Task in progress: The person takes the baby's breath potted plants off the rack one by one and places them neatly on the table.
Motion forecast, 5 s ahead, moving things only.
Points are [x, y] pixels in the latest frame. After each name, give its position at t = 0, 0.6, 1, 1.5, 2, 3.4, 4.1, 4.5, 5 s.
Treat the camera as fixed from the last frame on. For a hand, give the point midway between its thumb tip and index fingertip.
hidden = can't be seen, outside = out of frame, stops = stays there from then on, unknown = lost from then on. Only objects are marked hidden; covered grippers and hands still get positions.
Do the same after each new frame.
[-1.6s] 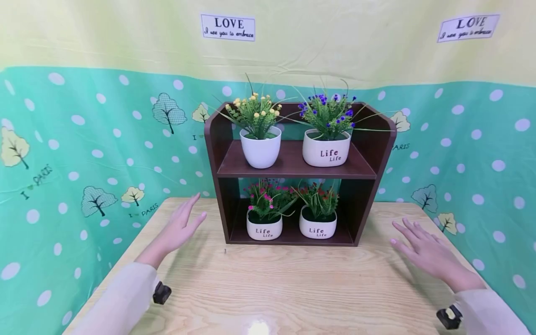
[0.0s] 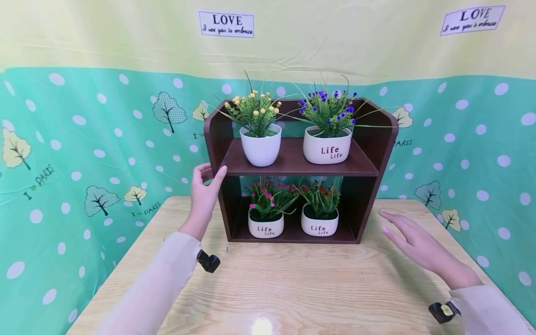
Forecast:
purple-flowered plant in white Life pot: [327, 130] [327, 130] [327, 130] [327, 130] [327, 130] [328, 132] [332, 135] [345, 138] [359, 151]
right hand: [380, 221] [371, 205] [359, 184] [348, 163] [345, 139] [329, 143] [336, 143] [347, 150] [358, 174]

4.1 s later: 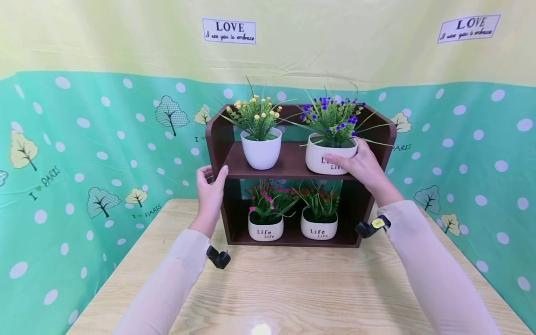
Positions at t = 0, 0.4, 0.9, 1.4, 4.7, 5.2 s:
purple-flowered plant in white Life pot: [332, 139] [344, 141] [358, 155] [379, 170] hidden [446, 254]
right hand: [335, 146] [345, 153] [357, 177] [381, 196] unknown

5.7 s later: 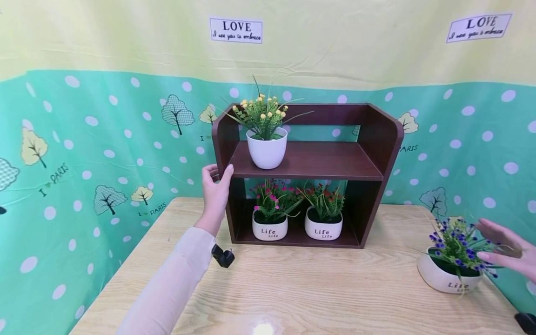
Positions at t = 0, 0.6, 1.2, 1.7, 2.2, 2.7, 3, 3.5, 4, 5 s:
right hand: [480, 233] [462, 212] [429, 197] [394, 187] [356, 174] [326, 164] [309, 156] [286, 148] [276, 142] [265, 142]

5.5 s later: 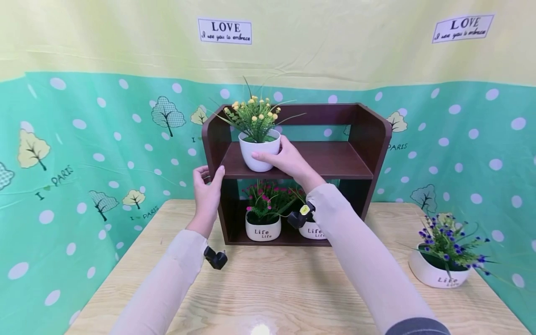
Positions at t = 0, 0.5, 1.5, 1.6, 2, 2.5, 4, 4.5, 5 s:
yellow-flowered plant in round white pot: [259, 136] [260, 137] [278, 145] [280, 146] [280, 153] [297, 164] [351, 223] [364, 232] [375, 238]
right hand: [258, 145] [259, 145] [277, 154] [279, 155] [281, 164] [295, 176] [350, 240] [365, 253] [378, 256]

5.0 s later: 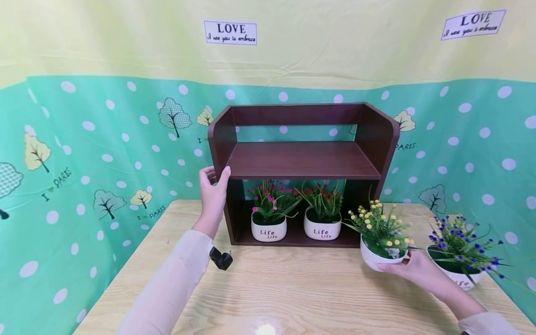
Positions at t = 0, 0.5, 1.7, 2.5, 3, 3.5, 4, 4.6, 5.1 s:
yellow-flowered plant in round white pot: [382, 239] [387, 250] stops
right hand: [385, 258] [393, 268] [396, 270] [409, 254] [412, 239] [407, 214] [403, 194] [395, 167] [385, 165]

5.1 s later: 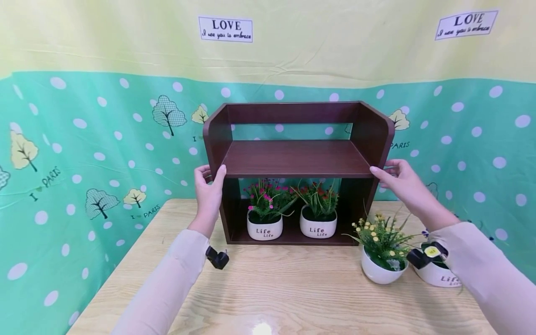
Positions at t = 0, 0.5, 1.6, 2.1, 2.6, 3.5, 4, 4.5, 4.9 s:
left hand: [212, 165] [212, 165] [212, 165] [212, 168] [257, 184] [302, 238] [302, 225] [306, 216] [310, 214]

